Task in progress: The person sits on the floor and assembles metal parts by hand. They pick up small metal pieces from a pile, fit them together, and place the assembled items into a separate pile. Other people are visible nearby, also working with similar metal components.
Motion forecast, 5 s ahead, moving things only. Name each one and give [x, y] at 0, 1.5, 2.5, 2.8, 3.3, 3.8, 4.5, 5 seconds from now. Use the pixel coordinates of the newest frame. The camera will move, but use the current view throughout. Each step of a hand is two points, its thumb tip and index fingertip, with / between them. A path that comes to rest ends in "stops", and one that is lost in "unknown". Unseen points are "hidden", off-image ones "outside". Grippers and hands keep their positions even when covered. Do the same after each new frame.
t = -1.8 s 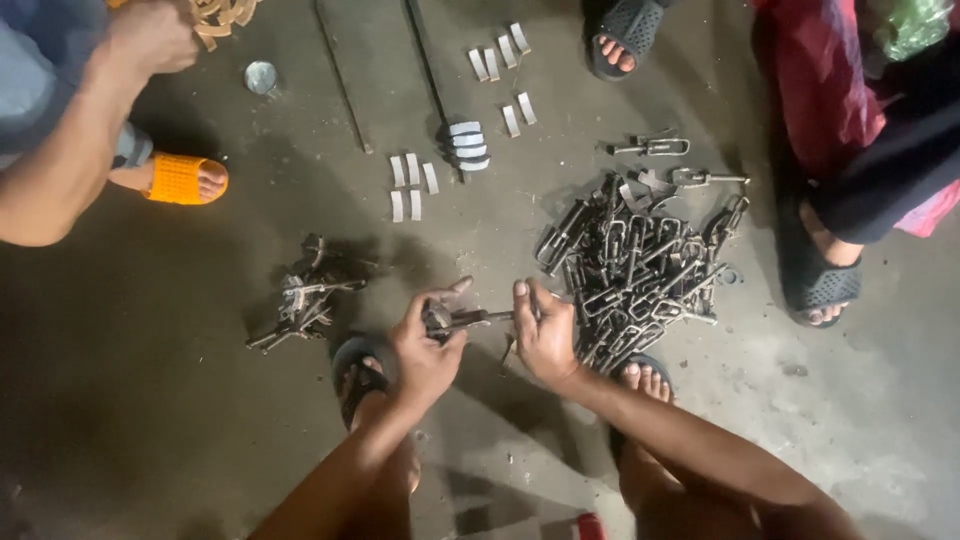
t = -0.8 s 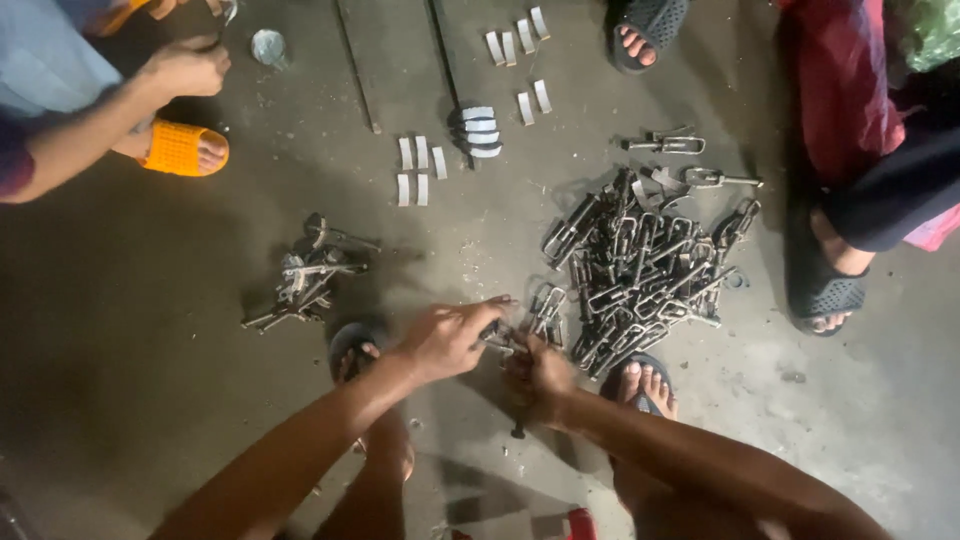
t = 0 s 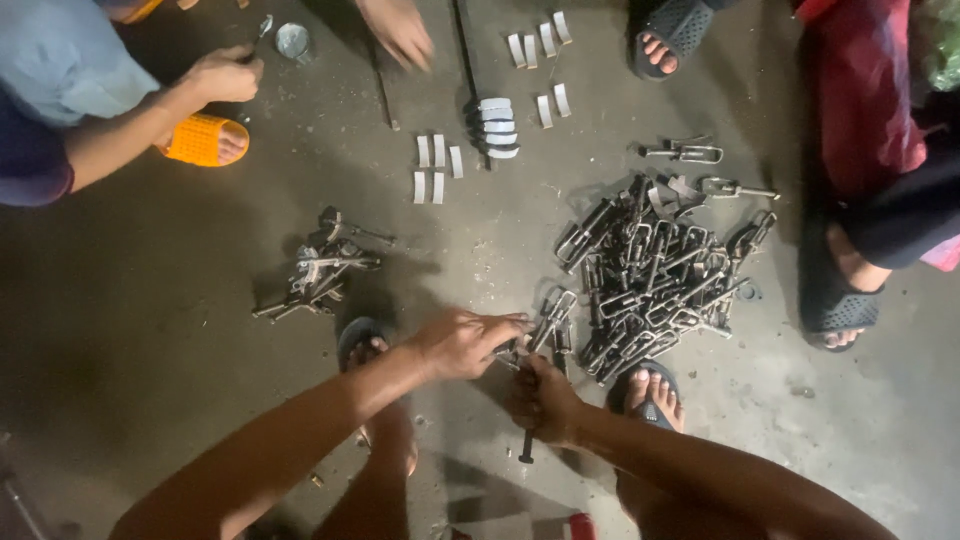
metal screw clamp with curved shoe: [509, 353] [473, 298] [480, 296] [485, 300] [466, 304] [356, 231] stops
metal loop clamp with long bolt: [530, 417] [521, 370] [535, 332] [546, 329] [515, 339] [535, 353] [556, 389] [568, 412]
left hand: [505, 331]/[531, 326] [460, 316]/[468, 231] [460, 330]/[458, 230] [460, 329]/[447, 237] [490, 328]/[491, 321] [383, 264]/[386, 267] [397, 287]/[395, 276] [440, 337]/[452, 321]
right hand: [520, 359]/[534, 384] [510, 320]/[507, 351] [519, 321]/[521, 319] [534, 326]/[534, 314] [497, 339]/[501, 327] [530, 362]/[526, 344] [550, 418]/[555, 411] [582, 280]/[588, 273]

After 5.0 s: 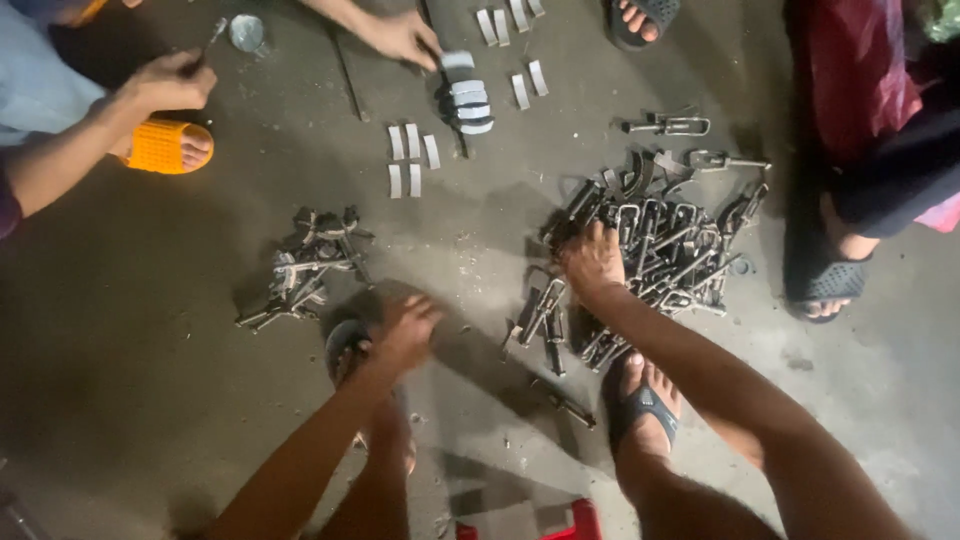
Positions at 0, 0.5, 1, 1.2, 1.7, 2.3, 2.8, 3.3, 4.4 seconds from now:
metal loop clamp with bolt: hidden [543, 267] [479, 283] [476, 287] [455, 294] [411, 298] [409, 302] [418, 274] [444, 278]
curved shoe with white coating: hidden hidden hidden hidden [465, 107] [465, 107] [459, 100] [501, 211] [464, 283]
left hand: [427, 335]/[439, 317] [488, 339]/[486, 328] [456, 274]/[448, 272] [454, 262]/[450, 260] [436, 264]/[426, 262] [413, 298]/[415, 287] [410, 309]/[407, 299] [394, 271]/[394, 265] [432, 280]/[429, 274]
right hand: [568, 266]/[575, 259] [534, 268]/[547, 273] [506, 303]/[503, 298] [492, 313]/[493, 301] [490, 332]/[479, 308] [451, 127]/[455, 117] [447, 134]/[448, 120] [507, 189]/[516, 191] [493, 279]/[488, 285]

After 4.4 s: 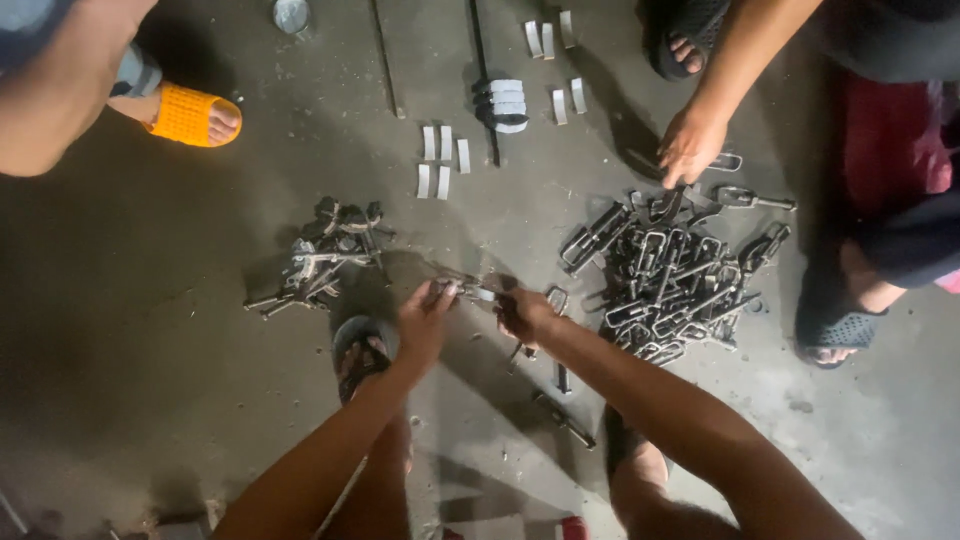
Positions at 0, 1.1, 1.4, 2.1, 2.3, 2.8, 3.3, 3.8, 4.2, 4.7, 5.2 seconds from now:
small curved lining strip: [442, 181] [442, 181] [444, 188] [487, 306] [484, 305] [478, 303] stops
curved metal backing plate: hidden hidden hidden hidden hidden hidden hidden [522, 356] [524, 300] [497, 297] [486, 296]
right hand: [510, 293]/[505, 299] [424, 203]/[458, 200] [435, 204]/[459, 202] [496, 315]/[498, 322] [490, 311]/[493, 319] [495, 299]/[491, 311] [519, 306]/[525, 309] [538, 356]/[537, 347] [522, 311]/[530, 300] [509, 309]/[511, 301] [503, 301]/[501, 293]

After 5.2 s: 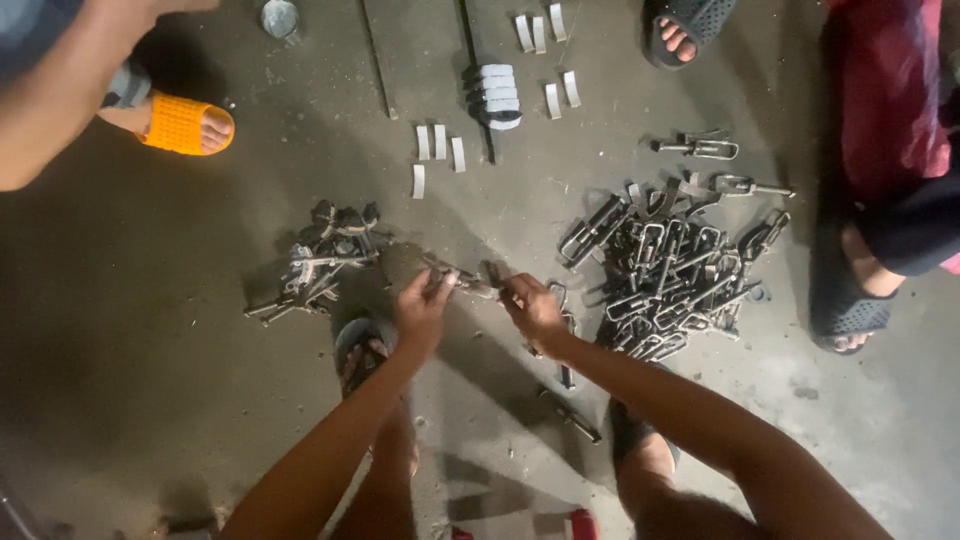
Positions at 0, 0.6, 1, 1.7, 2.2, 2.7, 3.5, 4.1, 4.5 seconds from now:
metal loop clamp with bolt: [462, 279] [465, 280] [468, 282] [510, 287] [550, 352] [557, 357] [556, 355] [549, 344] [545, 341]
curved shoe with white coating: [478, 288] [474, 286] [471, 289] [496, 284] [529, 334] [534, 331] [536, 329] [522, 318] [515, 315]
small curved lining strip: [478, 293] hidden hidden hidden [535, 343] [541, 340] [543, 339] [529, 327] [522, 324]
curved metal backing plate: [486, 293] [478, 289] [472, 298] [503, 289] [538, 345] [544, 344] [545, 342] [532, 330] [524, 327]
left hand: [452, 281]/[446, 277] [456, 283]/[454, 274] [468, 305]/[464, 255] [487, 297]/[476, 280] [534, 348]/[538, 312] [538, 362]/[544, 310] [538, 356]/[540, 303] [524, 347]/[526, 297] [515, 346]/[513, 296]
right hand: [502, 297]/[500, 289] [486, 297]/[489, 281] [468, 295]/[461, 282] [524, 302]/[525, 292] [560, 348]/[562, 340] [551, 343]/[551, 330] [558, 345]/[561, 333] [552, 385]/[559, 345] [567, 368]/[565, 361]

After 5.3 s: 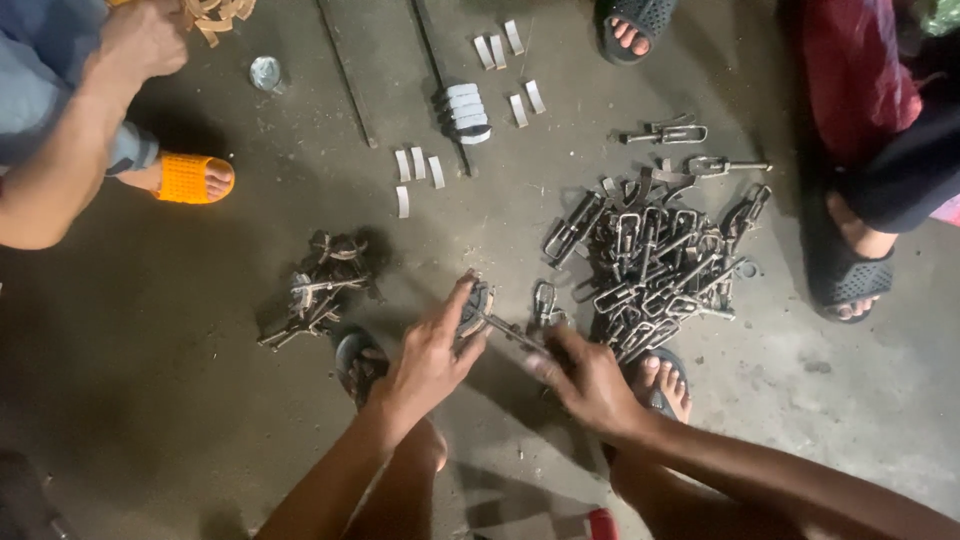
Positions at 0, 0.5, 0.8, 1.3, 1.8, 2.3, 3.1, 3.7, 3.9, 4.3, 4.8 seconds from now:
metal loop clamp with bolt: [513, 333] [517, 338] [516, 339] [523, 352] [521, 347] [521, 336] [519, 337] stops
curved shoe with white coating: [474, 306] [478, 308] [477, 309] [492, 323] [501, 319] [494, 316] [491, 320] [488, 322] [487, 320] [487, 321] [488, 313]
small curved lining strip: [482, 314] [485, 316] [484, 317] [498, 330] [507, 328] [500, 325] [497, 329] [494, 331] [493, 328] [493, 330] [494, 320]
curved metal backing plate: [485, 318] [488, 320] [487, 321] [501, 333] [508, 333] [503, 328] [500, 332] [497, 334] [495, 331] [496, 333] [497, 323]
left hand: [484, 338]/[472, 290] [487, 340]/[477, 290] [485, 339]/[474, 293] [494, 352]/[490, 307] [506, 352]/[506, 295] [485, 349]/[504, 291] [488, 350]/[499, 296] [485, 353]/[499, 302] [484, 350]/[499, 300] [486, 351]/[500, 298] [497, 348]/[490, 293]
right hand: [521, 365]/[535, 355] [531, 363]/[544, 356] [530, 365]/[547, 368] [530, 324]/[541, 363] [522, 332]/[522, 324] [524, 325]/[522, 315] [524, 321]/[519, 313] [520, 324]/[516, 315] [517, 322]/[514, 313] [518, 315]/[518, 307] [511, 322]/[512, 316]

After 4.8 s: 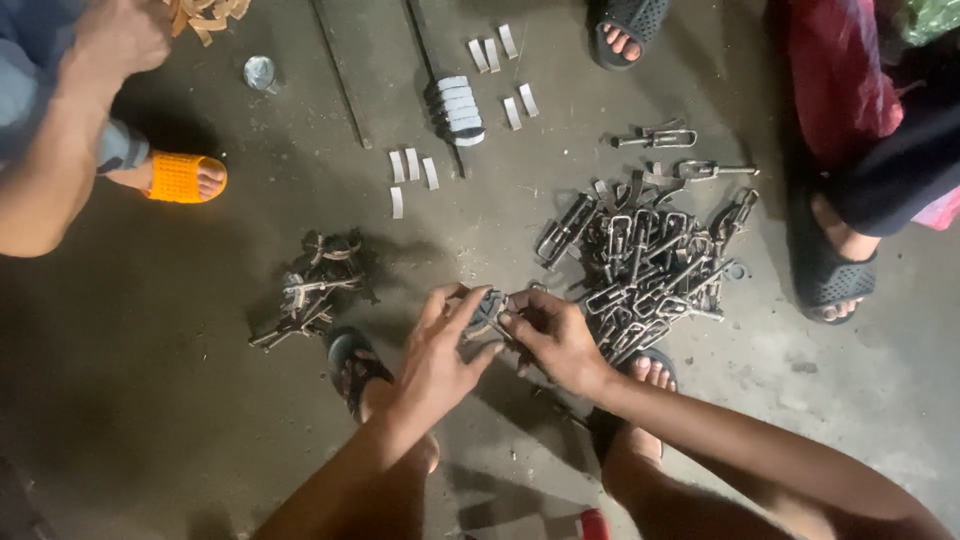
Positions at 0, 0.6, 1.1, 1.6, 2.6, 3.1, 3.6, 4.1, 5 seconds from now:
metal loop clamp with bolt: [506, 334] [503, 334] [500, 329] [498, 327] [513, 354] [510, 352] [511, 354] [503, 348] [505, 342]
curved shoe with white coating: [482, 312] [476, 311] [465, 307] [466, 306] [482, 326] [488, 328] [487, 331] [471, 324] [468, 321]
small curved lining strip: [487, 320] [484, 319] [473, 314] [474, 314] [489, 334] [494, 334] [493, 339] [479, 331] [475, 329]
curved metal backing plate: [490, 322] [487, 322] [476, 317] [477, 317] [492, 337] [497, 337] [496, 342] [482, 334] [478, 332]
left hand: [490, 347]/[484, 293] [484, 338]/[476, 294] [473, 340]/[460, 293] [476, 341]/[462, 297] [491, 354]/[479, 311] [496, 354]/[495, 301] [500, 356]/[496, 310] [482, 350]/[476, 304] [482, 343]/[466, 302]
right hand: [504, 321]/[506, 315] [498, 318]/[500, 317] [521, 353]/[526, 347] [523, 336]/[521, 368] [499, 332]/[504, 321] [497, 333]/[503, 329] [502, 334]/[506, 331] [508, 378]/[522, 347] [538, 355]/[538, 373]

